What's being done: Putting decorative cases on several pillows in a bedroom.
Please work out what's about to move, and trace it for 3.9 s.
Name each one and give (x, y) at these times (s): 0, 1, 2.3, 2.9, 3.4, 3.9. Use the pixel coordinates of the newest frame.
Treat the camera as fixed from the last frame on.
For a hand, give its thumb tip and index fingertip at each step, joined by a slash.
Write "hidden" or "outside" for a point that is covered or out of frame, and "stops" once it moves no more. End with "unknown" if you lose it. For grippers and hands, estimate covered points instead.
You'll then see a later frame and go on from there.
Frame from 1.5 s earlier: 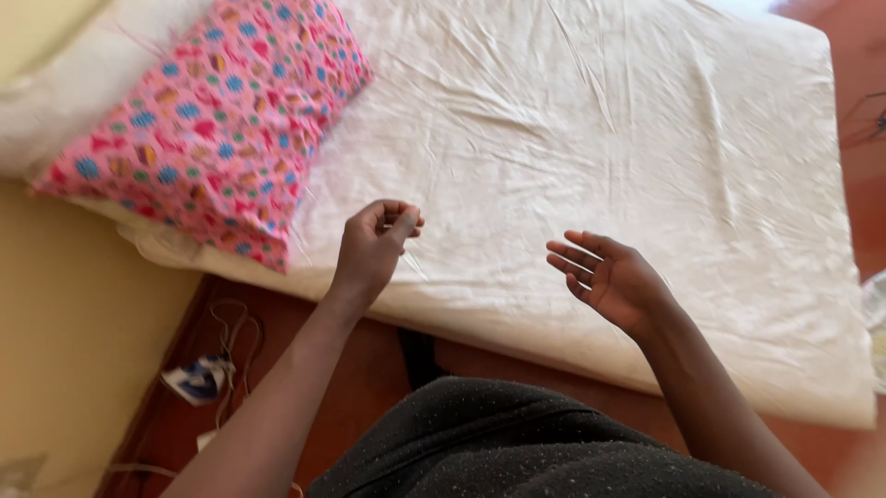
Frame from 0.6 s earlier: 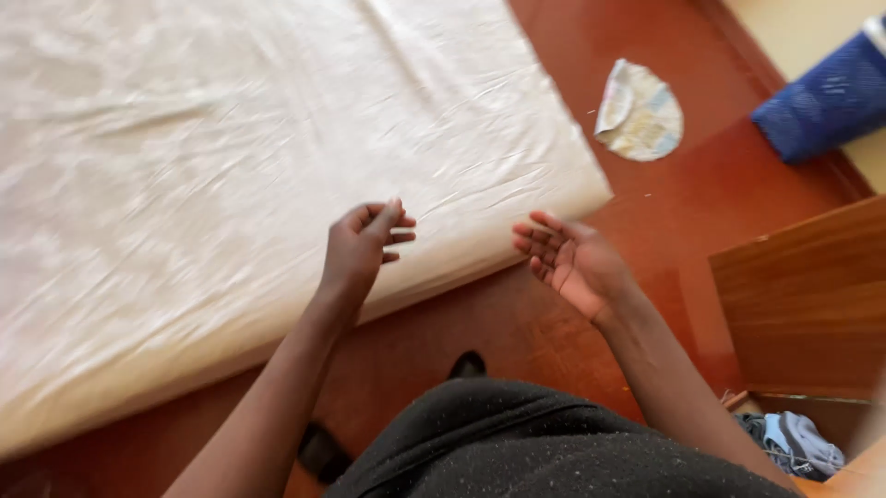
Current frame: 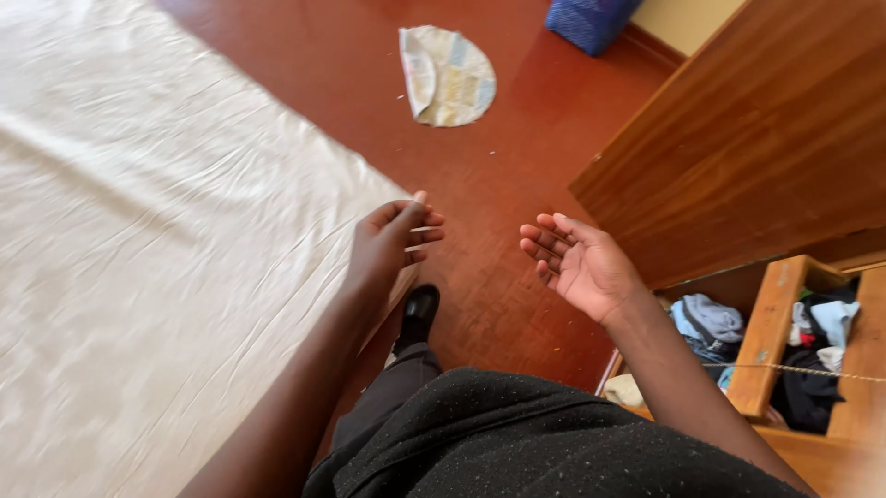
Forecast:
left hand: (420, 194)/(430, 213) outside outside outside outside outside
right hand: (562, 219)/(544, 221) outside outside outside outside outside

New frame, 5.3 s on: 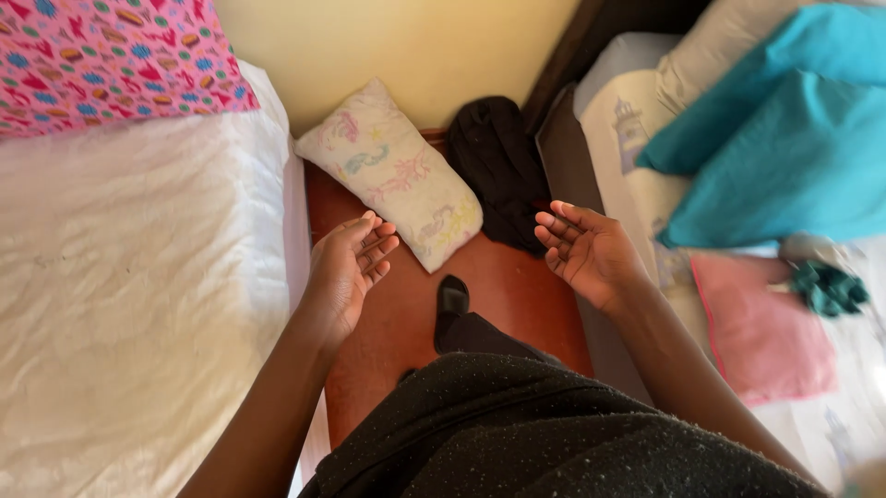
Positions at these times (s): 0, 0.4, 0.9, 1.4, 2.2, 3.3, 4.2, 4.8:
white pillow with mermaid and coral print: (393, 174) (393, 174) (393, 174) (423, 167) (381, 118) outside (93, 282) (53, 267)
left hand: (368, 215)/(379, 224) (325, 66)/(334, 77) (313, 14)/(321, 23) (325, 60)/(332, 67) (300, 34)/(314, 86) outside (145, 349)/(177, 351) (52, 318)/(126, 316)
right hand: (568, 207)/(558, 208) (492, 57)/(485, 65) (407, 42)/(408, 51) (377, 80)/(388, 81) (426, 66)/(430, 82) outside (162, 172)/(175, 170) (51, 200)/(85, 178)

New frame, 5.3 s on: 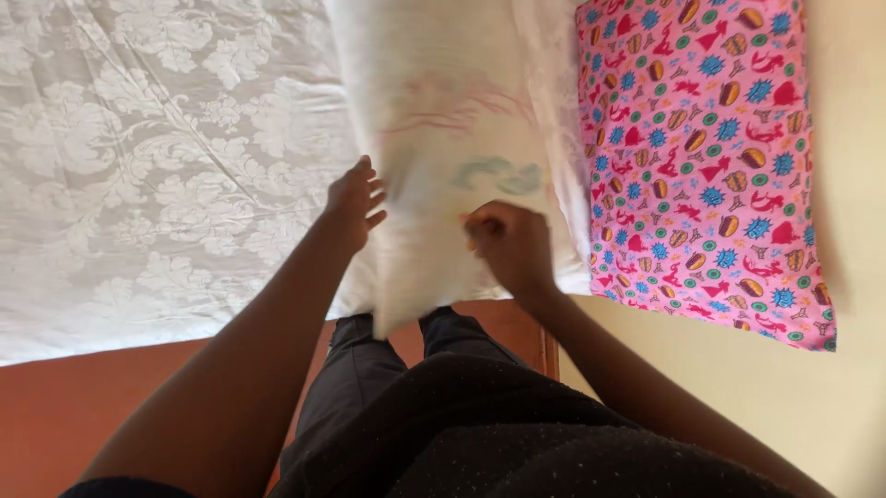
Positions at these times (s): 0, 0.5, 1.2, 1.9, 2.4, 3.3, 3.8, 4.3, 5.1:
white pillow with mermaid and coral print: (446, 145) (446, 155) (573, 155) (625, 162) (629, 160) (658, 135) (91, 199) stops
pink patterned pillow: (699, 166) (699, 166) (699, 166) (699, 166) (699, 166) (823, 171) (83, 368) stops
left hand: (365, 161)/(378, 172) (424, 171)/(388, 179) (533, 158)/(502, 175) (607, 174)/(545, 183) (620, 192)/(576, 213) (738, 252)/(733, 231) (590, 236)/(581, 226) outside outside
right hand: (461, 222)/(467, 235) (502, 220)/(504, 209) (613, 226)/(621, 206) (677, 230)/(681, 219) (719, 300)/(724, 311) (819, 326)/(835, 327) (668, 282)/(676, 277) outside outside

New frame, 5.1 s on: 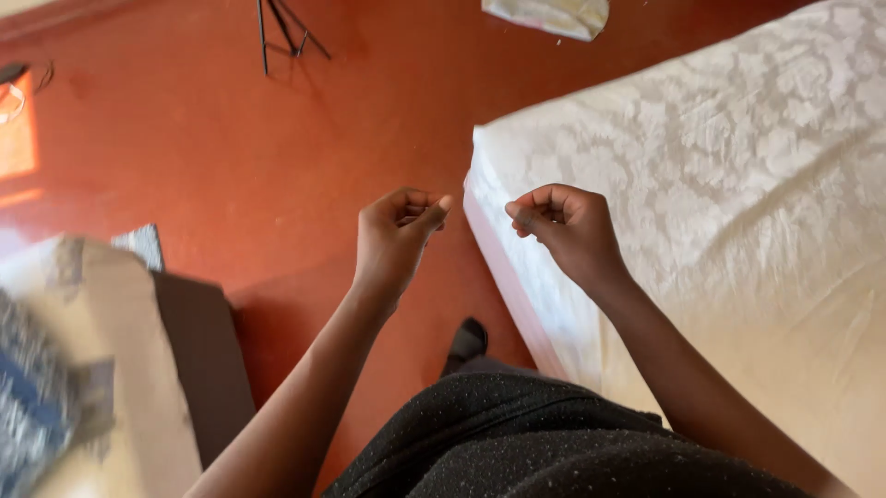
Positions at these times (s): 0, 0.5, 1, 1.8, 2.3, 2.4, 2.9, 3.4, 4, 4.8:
left hand: (442, 201)/(437, 215) outside/(565, 9) outside/(665, 23) outside outside outside outside outside outside outside
right hand: (513, 209)/(516, 213) (638, 2)/(627, 13) outside outside outside outside outside outside outside outside

